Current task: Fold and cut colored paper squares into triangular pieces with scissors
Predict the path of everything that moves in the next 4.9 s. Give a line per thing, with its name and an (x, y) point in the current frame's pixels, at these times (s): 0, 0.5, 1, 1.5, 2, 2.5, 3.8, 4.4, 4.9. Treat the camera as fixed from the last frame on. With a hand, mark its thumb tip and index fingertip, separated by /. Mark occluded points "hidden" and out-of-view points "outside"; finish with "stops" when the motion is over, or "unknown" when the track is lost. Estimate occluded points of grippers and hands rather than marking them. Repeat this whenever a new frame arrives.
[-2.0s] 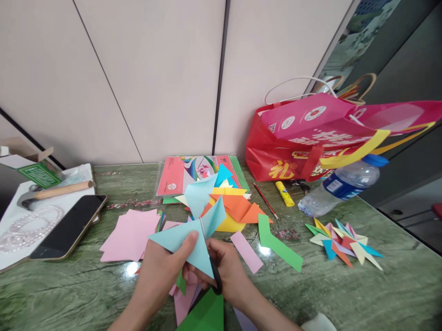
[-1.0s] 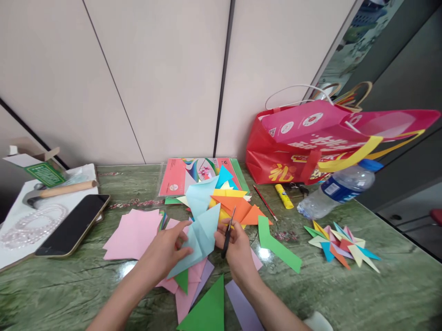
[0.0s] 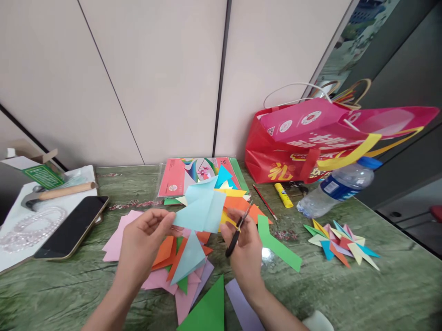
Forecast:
black-handled scissors: (236, 234) (229, 238) (209, 252) stops
light blue paper sheet: (202, 211) (209, 217) (185, 199) (192, 212) (193, 212) (192, 212) (191, 212) (196, 215) (197, 215)
left hand: (176, 215)/(174, 220) (199, 237)/(205, 229) (181, 220)/(180, 206) (189, 230)/(193, 218) (188, 230)/(194, 217) (187, 232)/(192, 217) (188, 233)/(192, 217) (192, 238)/(197, 221) (193, 238)/(198, 222)
right hand: (224, 225)/(233, 213) (211, 232)/(218, 223) (192, 261)/(197, 242) (196, 263)/(196, 247) (193, 265)/(196, 248) (192, 265)/(198, 253) (195, 259)/(199, 255) (193, 265)/(196, 249) (194, 266)/(199, 251)

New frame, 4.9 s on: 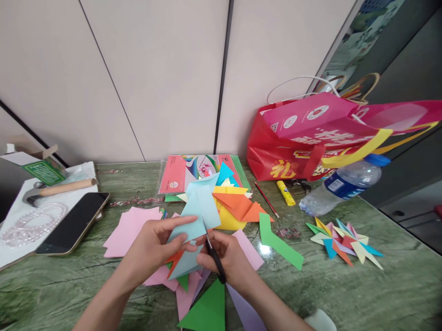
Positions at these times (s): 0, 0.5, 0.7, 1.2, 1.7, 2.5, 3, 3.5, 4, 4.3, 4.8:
black-handled scissors: (211, 249) (212, 247) (212, 247) (213, 248) (210, 252) (213, 253) (215, 254) (213, 258) (215, 261) (215, 260) (214, 257)
light blue paper sheet: (198, 212) (198, 212) (198, 212) (198, 212) (194, 223) (197, 229) (197, 229) (194, 234) (194, 243) stops
left hand: (194, 236)/(199, 219) (193, 236)/(199, 219) (193, 237)/(199, 219) (191, 233)/(194, 212) (187, 230)/(192, 220) (195, 235)/(200, 227) (194, 235)/(201, 226) (188, 230)/(194, 222) (195, 234)/(202, 228) stops
right hand: (195, 263)/(200, 249) (195, 258)/(200, 250) (196, 254)/(200, 251) (197, 252)/(202, 252) (192, 267)/(196, 251) (195, 263)/(194, 240) (195, 258)/(197, 244) (192, 263)/(193, 249) (190, 269)/(198, 253) (192, 270)/(197, 254) (192, 269)/(201, 257)

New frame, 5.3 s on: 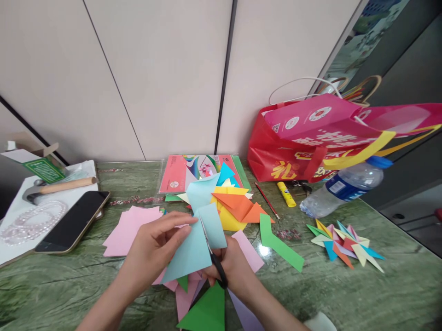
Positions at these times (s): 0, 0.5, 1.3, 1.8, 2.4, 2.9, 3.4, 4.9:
black-handled scissors: (213, 255) (214, 259) (215, 258) (223, 242) (241, 226) (247, 218) (226, 241) (210, 253)
light blue paper sheet: (193, 245) (192, 256) (193, 262) (170, 252) (171, 255) (175, 257) (167, 261) (167, 261)
light blue paper strip: hidden hidden hidden (226, 219) (194, 244) stops
orange paper sheet: (240, 206) (240, 206) (240, 206) (240, 206) (240, 206) (231, 202) (196, 227) (196, 207)
left hand: (190, 230)/(200, 224) (193, 234)/(202, 228) (197, 237)/(206, 231) (180, 228)/(186, 228) (175, 225)/(184, 224) (180, 227)/(191, 228) (188, 218)/(187, 199) (188, 228)/(191, 214)
right hand: (199, 270)/(203, 262) (194, 274)/(197, 247) (192, 260)/(194, 247) (205, 242)/(213, 234) (230, 219)/(233, 215) (237, 209)/(242, 201) (208, 243)/(213, 223) (196, 271)/(193, 249)

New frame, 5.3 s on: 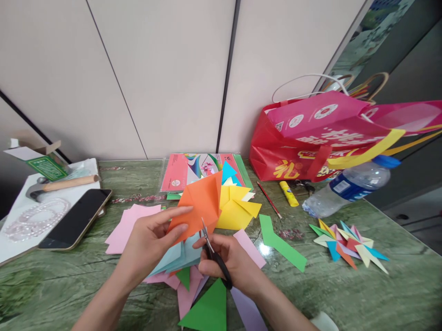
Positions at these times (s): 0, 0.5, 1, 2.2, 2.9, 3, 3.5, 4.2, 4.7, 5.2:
orange paper sheet: (198, 204) (198, 205) (197, 205) (194, 206) (200, 211) (199, 210) (199, 210) (205, 215) stops
left hand: (188, 226)/(192, 211) (187, 227)/(192, 211) (188, 227)/(191, 211) (187, 226)/(191, 209) (192, 231)/(196, 213) (192, 231)/(196, 213) (190, 232)/(196, 213) (194, 238)/(203, 224) stops
right hand: (197, 276)/(196, 251) (196, 273)/(197, 254) (196, 268)/(197, 254) (196, 263)/(198, 256) (195, 271)/(199, 248) (196, 268)/(200, 250) (196, 264)/(201, 253) (194, 274)/(201, 249) (196, 269)/(201, 248) (197, 268)/(201, 248)

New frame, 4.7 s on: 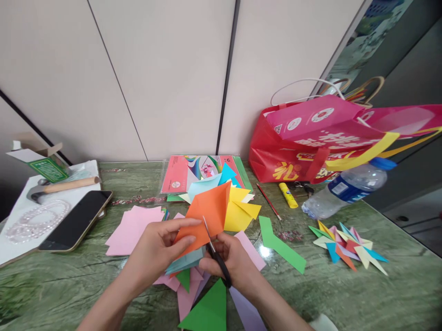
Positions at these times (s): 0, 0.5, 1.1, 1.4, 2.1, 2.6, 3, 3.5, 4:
orange paper sheet: (205, 216) (203, 217) (204, 216) (204, 216) (198, 221) (200, 228) (199, 230) stops
left hand: (196, 237)/(203, 223) (196, 238)/(204, 224) (196, 239)/(203, 225) (195, 240)/(203, 226) (192, 220)/(189, 236) (195, 225)/(197, 236) (195, 225)/(196, 241) (195, 226)/(197, 239) (196, 226)/(199, 236)
right hand: (196, 270)/(201, 249) (197, 269)/(201, 249) (197, 264)/(203, 251) (197, 263)/(204, 251) (192, 274)/(204, 254) (198, 278)/(196, 248) (196, 279)/(193, 253) (196, 273)/(193, 253) (197, 270)/(196, 254)

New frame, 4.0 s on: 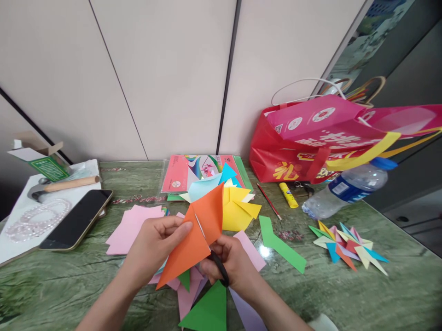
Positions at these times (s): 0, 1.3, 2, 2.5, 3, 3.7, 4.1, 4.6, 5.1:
black-handled scissors: (212, 255) (209, 258) (209, 260) (210, 260) (213, 268) (213, 269) (211, 263) (221, 241) (228, 235)
orange paper triangle: hidden hidden hidden hidden hidden hidden hidden (158, 253) (139, 254)
left hand: (196, 225)/(200, 235) (192, 223)/(188, 241) (195, 229)/(189, 250) (196, 229)/(191, 250) (193, 227)/(181, 249) (197, 232)/(189, 254) (197, 231)/(188, 255) (174, 226)/(172, 236) (195, 233)/(197, 240)
right hand: (197, 268)/(197, 253) (195, 278)/(206, 252) (192, 292)/(195, 256) (192, 292)/(198, 259) (193, 288)/(197, 261) (190, 285)/(201, 262) (191, 283)/(200, 263) (205, 244)/(211, 242) (210, 235)/(223, 228)

